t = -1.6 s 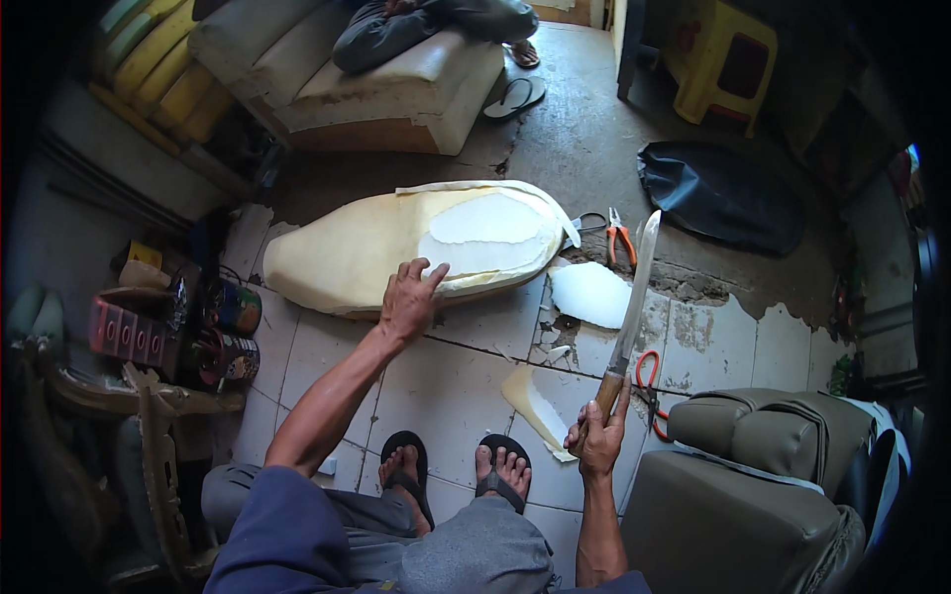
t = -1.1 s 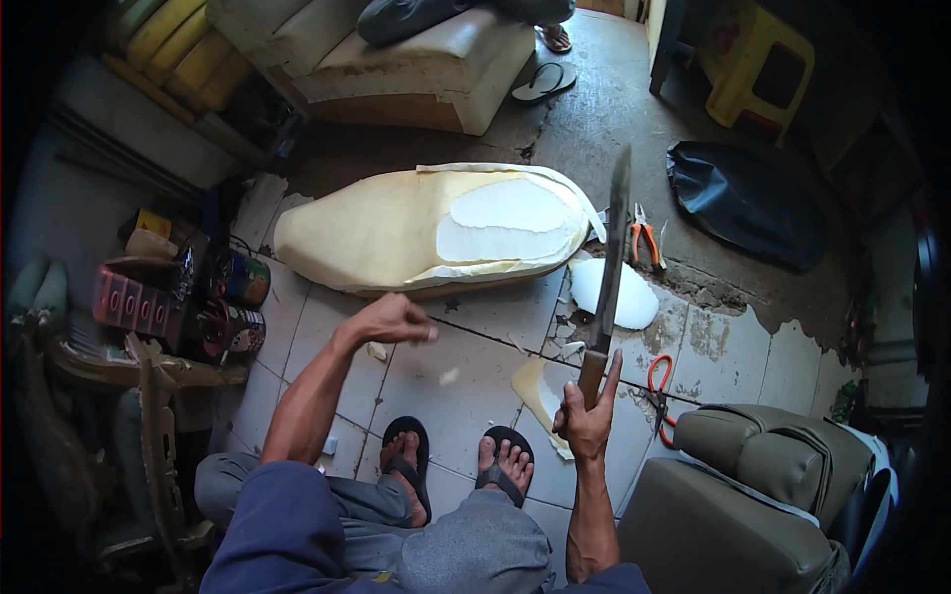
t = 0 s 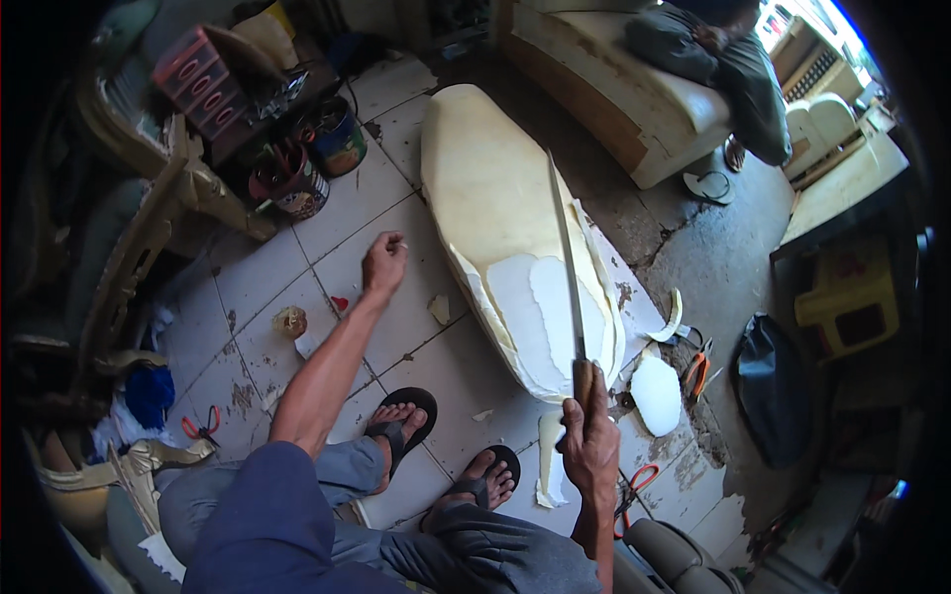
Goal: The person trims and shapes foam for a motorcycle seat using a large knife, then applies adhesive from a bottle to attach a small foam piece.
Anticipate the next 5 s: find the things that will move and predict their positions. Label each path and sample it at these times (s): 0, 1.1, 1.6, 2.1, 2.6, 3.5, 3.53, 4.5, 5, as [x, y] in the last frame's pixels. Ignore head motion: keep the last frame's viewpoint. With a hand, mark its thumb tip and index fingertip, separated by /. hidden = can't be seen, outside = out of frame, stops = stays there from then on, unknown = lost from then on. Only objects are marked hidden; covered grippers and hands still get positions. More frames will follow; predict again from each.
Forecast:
foam motorcycle seat: [513, 238] [490, 267] [570, 291] [574, 277] [578, 260] stops
large knife with wooden handle: [572, 290] [636, 358] [617, 360] [573, 311] [572, 305] [576, 276] [576, 281] [551, 303] [541, 294]
left hand: [404, 246]/[399, 234] [437, 255]/[442, 259] [556, 229]/[541, 203] unknown
right hand: [565, 405]/[589, 371] [591, 441]/[606, 427] [574, 450]/[602, 430] [550, 391]/[570, 369] [549, 378]/[567, 360] [550, 355]/[571, 338] [551, 355]/[571, 338] [531, 361]/[552, 341] [518, 367]/[541, 346]

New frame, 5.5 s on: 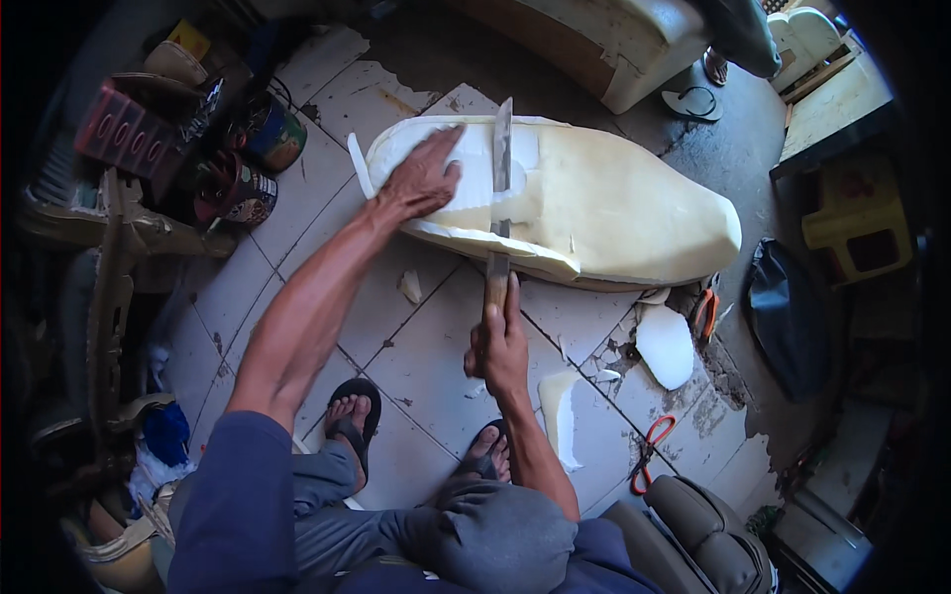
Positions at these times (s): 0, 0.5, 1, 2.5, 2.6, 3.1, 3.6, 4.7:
large knife with wooden handle: [501, 223] [480, 252] [473, 285] [451, 301] [441, 256] [426, 238] [433, 284] [355, 259]
left hand: [449, 166]/[446, 133] [422, 175]/[418, 141] [419, 171]/[414, 134] [403, 181]/[396, 153] [399, 182]/[394, 157] [522, 231]/[519, 187] [532, 234]/[533, 189] [525, 282]/[532, 220]
right hand: [489, 328]/[507, 299] [479, 342]/[500, 311] [465, 367]/[486, 333] [444, 381]/[465, 344] [445, 371]/[466, 335] [441, 354]/[462, 321] [436, 370]/[449, 335] [376, 359]/[384, 332]

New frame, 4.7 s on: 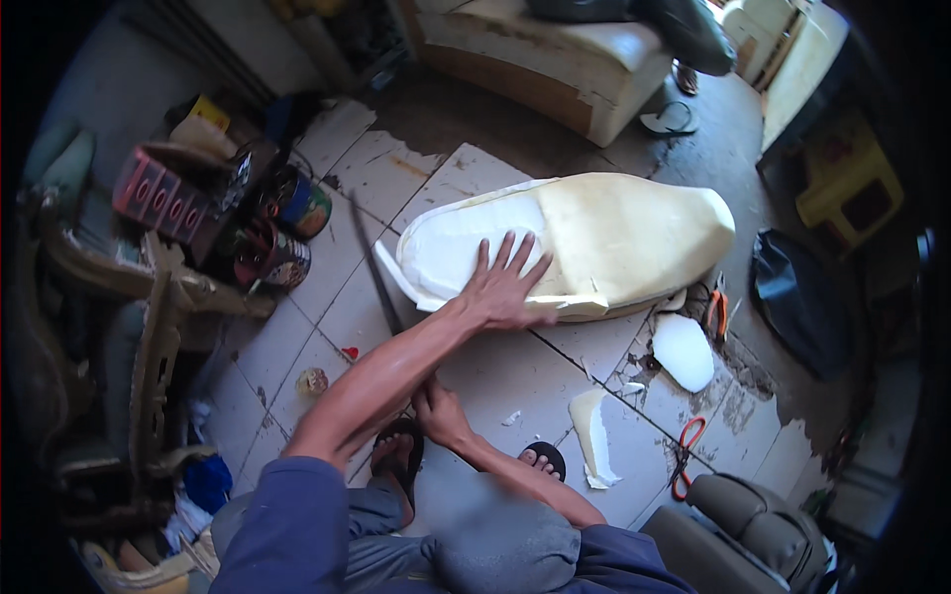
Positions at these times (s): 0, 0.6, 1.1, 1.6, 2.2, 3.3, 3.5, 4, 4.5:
foam motorcycle seat: [565, 247] [565, 247] [565, 247] [565, 247] [565, 247] [471, 256] [470, 257] [488, 259] [488, 259]
large knife with wooden handle: [386, 301] [446, 295] [429, 296] [404, 268] [502, 419] [590, 416] [608, 407] [478, 271] [459, 288]
narrow white foam strip: [391, 269] [391, 269] [402, 257] [394, 258] [349, 262] hidden hidden [302, 459] hidden
thin curved yellowish foam slice: [523, 294] [630, 419] [637, 428] [637, 428] [637, 428] [637, 428] [637, 428] hidden hidden
left hand: [542, 304]/[540, 248] [571, 400]/[607, 379] [403, 257]/[404, 260] [397, 256]/[401, 263] [359, 262]/[350, 263] [416, 239]/[398, 206] [438, 289]/[425, 251] [334, 443]/[332, 436] [369, 359]/[364, 358]
right hand: [413, 390]/[419, 366] [473, 415]/[480, 387] [452, 395]/[463, 343] [415, 349]/[429, 305] [488, 549]/[504, 517] [536, 518]/[582, 499] [541, 509]/[584, 488] [507, 460]/[517, 447] [591, 443]/[613, 400]

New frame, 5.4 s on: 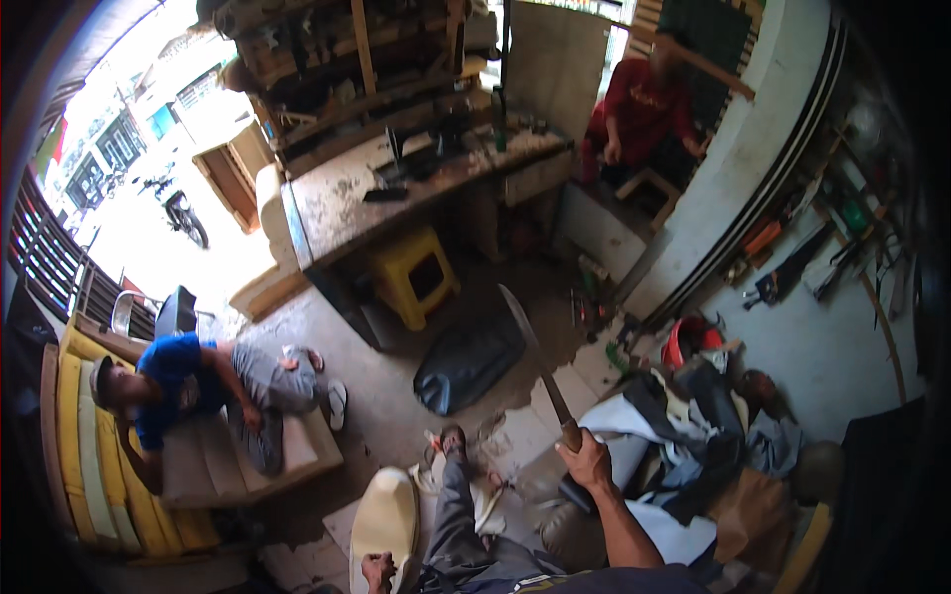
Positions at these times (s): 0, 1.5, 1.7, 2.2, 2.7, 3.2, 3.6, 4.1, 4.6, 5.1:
large knife with wooden handle: [544, 371] [613, 268] [609, 246] [536, 174] [436, 242] [377, 359] [368, 505] outside [342, 588] [375, 566]
green bottle with red nozzle: hidden [508, 134] [507, 134] [522, 124] [446, 196] [375, 339] [353, 512] outside outside outside
left hand: [389, 550]/[384, 554] [499, 150]/[494, 151] [501, 152]/[496, 154] [525, 161]/[514, 160] [455, 252]/[437, 241] [404, 377]/[380, 371] [401, 506]/[378, 512] outside outside outside
right hand: [558, 448]/[575, 439] [616, 295]/[627, 305] [615, 268]/[626, 277] [576, 198]/[582, 192] [498, 240]/[493, 226] [445, 320]/[432, 307] [402, 435]/[390, 431] [347, 550]/[334, 542] [375, 582]/[369, 569] [405, 562]/[398, 554]

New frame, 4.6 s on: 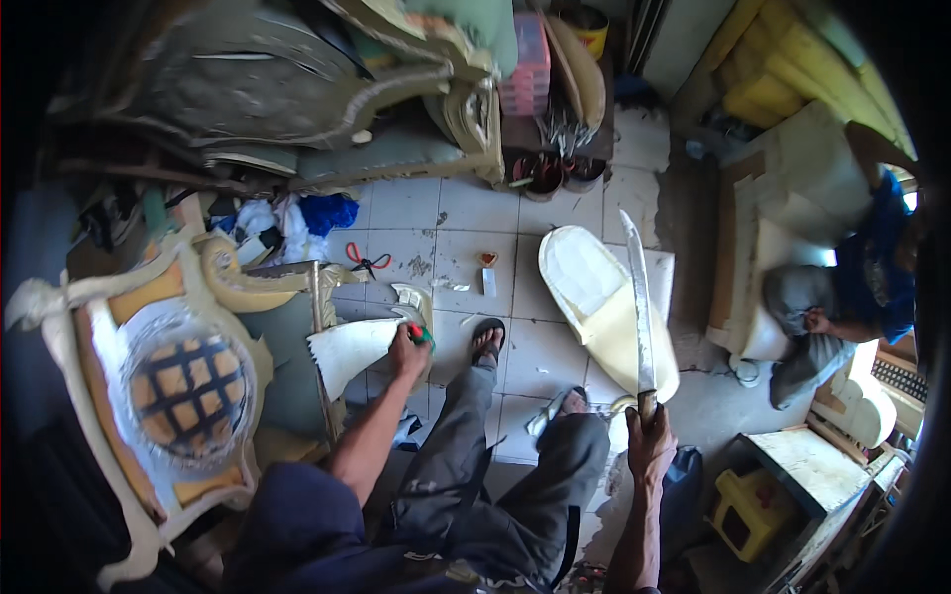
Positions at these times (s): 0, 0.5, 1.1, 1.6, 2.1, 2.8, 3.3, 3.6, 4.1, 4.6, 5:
large knife with wooden handle: [643, 324] [595, 285] [568, 289] [562, 295] [575, 289] [594, 312] [568, 325] [554, 289] [588, 306] [573, 304] [583, 325]
green bottle with red nozzle: [419, 334] [424, 253] [434, 254] stops
small pale blue-white block: [489, 282] [489, 282] [497, 286] [553, 328] [548, 289] [544, 295] [536, 288] [560, 322] [570, 334] [574, 312] [563, 261]
left hand: [428, 342]/[414, 329] [424, 255]/[410, 248] [494, 293]/[483, 281] [537, 326]/[554, 322] [533, 271]/[543, 262] [527, 278]/[542, 280] [521, 269]/[538, 271] [542, 298]/[554, 300] [559, 330]/[570, 316] [567, 314]/[580, 307] [555, 256]/[561, 243]
right hand: [630, 414]/[649, 418] [582, 338]/[595, 336] [548, 338]/[559, 332] [544, 350]/[557, 344] [556, 350]/[575, 339] [569, 375]/[580, 363] [566, 385]/[575, 378] [553, 358]/[565, 348] [580, 361]/[593, 350] [572, 363]/[582, 347] [577, 390]/[591, 375]

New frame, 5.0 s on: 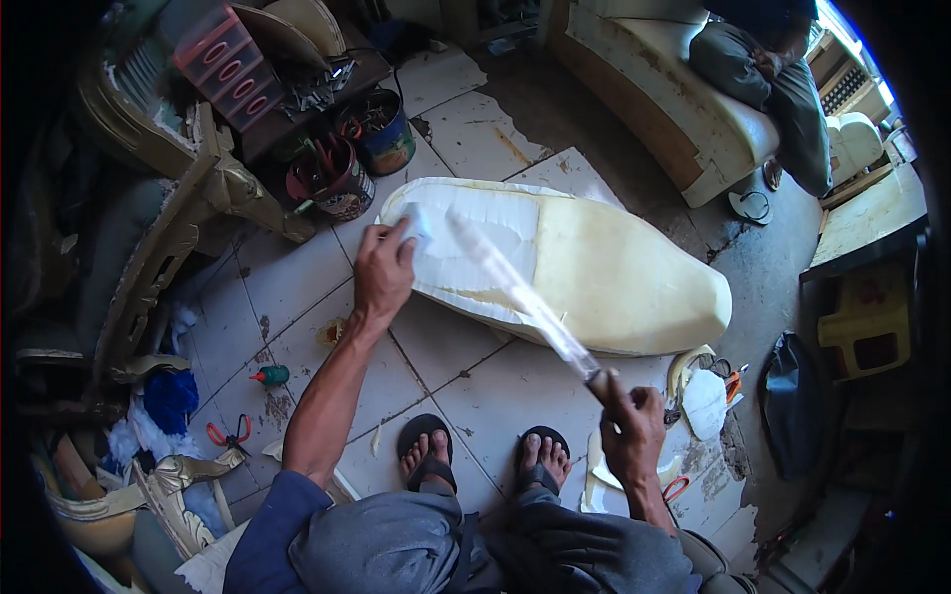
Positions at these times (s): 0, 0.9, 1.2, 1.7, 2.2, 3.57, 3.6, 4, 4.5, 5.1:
large knife with wooden handle: [538, 312] [476, 298] [539, 242] [576, 241] [580, 256] stops
green bottle with red nozzle: [272, 374] [272, 374] [272, 374] [272, 374] [277, 324] [545, 378] [539, 383] [526, 391] [522, 399] [536, 401]
small pale blue-white block: [415, 227] [466, 293] [456, 261] [311, 390] [298, 354] [481, 358] [482, 359] [479, 361] [497, 374] [500, 378]
left hand: [410, 244]/[405, 219] [430, 294]/[457, 285] [433, 257]/[448, 251] [305, 405]/[292, 379] [290, 362]/[286, 340] [443, 324]/[488, 341] [444, 325]/[489, 340] [445, 329]/[486, 340] [467, 343]/[502, 355] [473, 346]/[511, 361]
right hand: [613, 414]/[616, 373] [592, 391]/[586, 352] [588, 338]/[597, 297] [581, 323]/[599, 288] [544, 336]/[538, 311] [538, 395]/[555, 349] [535, 401]/[551, 355] [527, 412]/[538, 367] [539, 422]/[539, 383] [541, 428]/[546, 385]

